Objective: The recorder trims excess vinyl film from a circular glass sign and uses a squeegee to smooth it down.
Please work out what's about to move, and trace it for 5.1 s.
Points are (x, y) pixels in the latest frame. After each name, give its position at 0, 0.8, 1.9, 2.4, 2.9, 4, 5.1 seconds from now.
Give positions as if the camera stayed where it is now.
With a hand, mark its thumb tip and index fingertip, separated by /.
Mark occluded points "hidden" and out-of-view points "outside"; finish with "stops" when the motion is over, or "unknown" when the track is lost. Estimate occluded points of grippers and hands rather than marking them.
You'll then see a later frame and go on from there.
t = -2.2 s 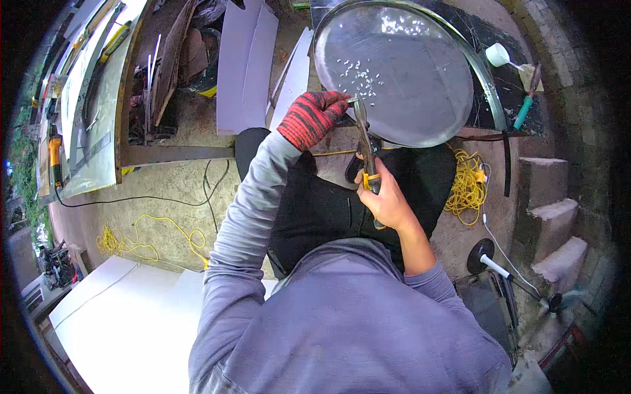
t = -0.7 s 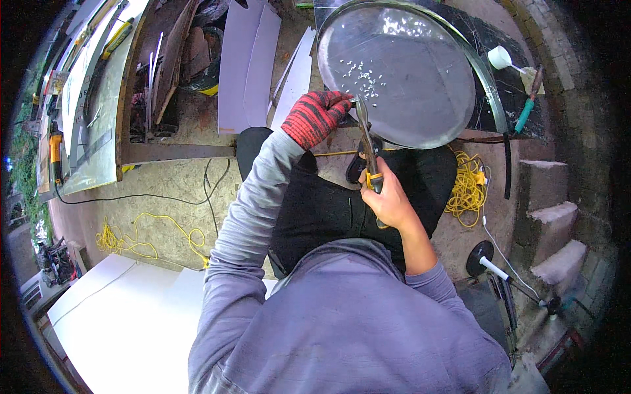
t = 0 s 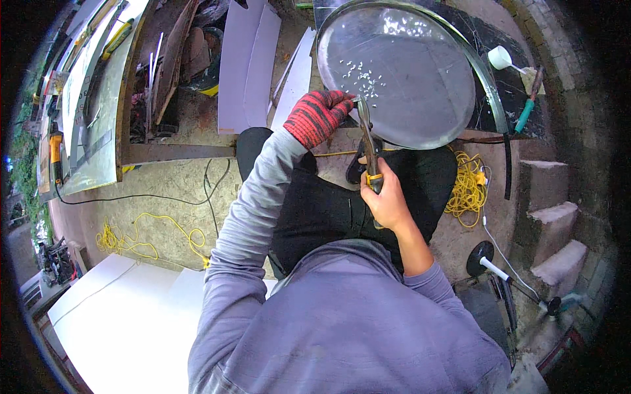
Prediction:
thin silver metal strip: (353, 99) (335, 97) (352, 104) stops
left hand: (348, 107)/(348, 102) (325, 104)/(332, 97) (341, 111)/(348, 101) (342, 111)/(348, 102) (344, 108)/(349, 101) stops
right hand: (362, 187)/(364, 169) (370, 201)/(365, 173) (365, 199)/(359, 167) stops

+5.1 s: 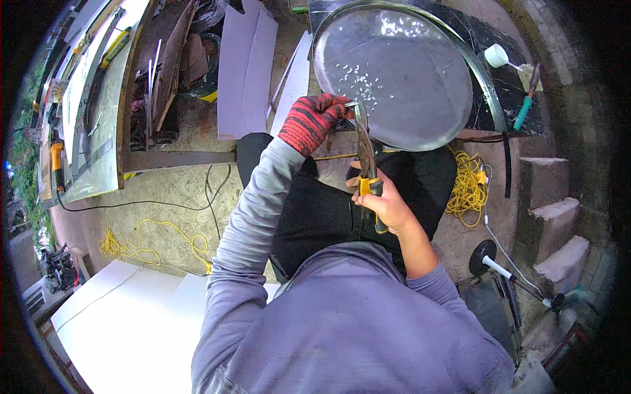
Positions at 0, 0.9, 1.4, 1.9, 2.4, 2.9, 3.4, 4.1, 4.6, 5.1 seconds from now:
right hand: (362, 198)/(353, 166) (360, 189)/(361, 177) (361, 200)/(355, 164) (359, 195)/(358, 176) (356, 196)/(351, 165) (357, 198)/(352, 167) (354, 188)/(353, 174) (362, 198)/(358, 160) (359, 199)/(356, 170) (357, 195)/(361, 163)

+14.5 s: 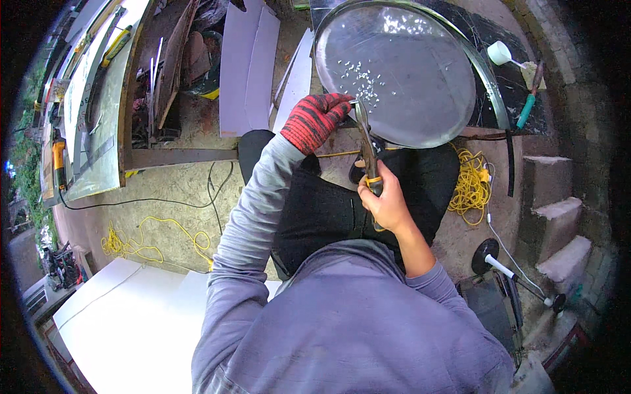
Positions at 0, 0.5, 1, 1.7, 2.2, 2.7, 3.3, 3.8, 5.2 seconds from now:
yellow-handled tin snips: (371, 164) (384, 165) (364, 178) (358, 172) (359, 169) (363, 166) (361, 164) stops
thin silver metal strip: (353, 101) (313, 103) (312, 106) (315, 104) (322, 100) (325, 98) (326, 95) stops
left hand: (345, 109)/(347, 100) (304, 92)/(318, 82) (297, 98)/(300, 97) (297, 98)/(309, 97) (314, 98)/(315, 94) (321, 93)/(319, 93) (323, 91)/(320, 90) (323, 91)/(319, 90) (327, 90)/(326, 89)
right hand: (361, 188)/(362, 171) (373, 197)/(369, 158) (356, 212)/(353, 183) (349, 205)/(349, 166) (351, 199)/(349, 164) (354, 193)/(356, 161) (351, 194)/(350, 173) (350, 191)/(350, 175) (347, 185)/(347, 172)

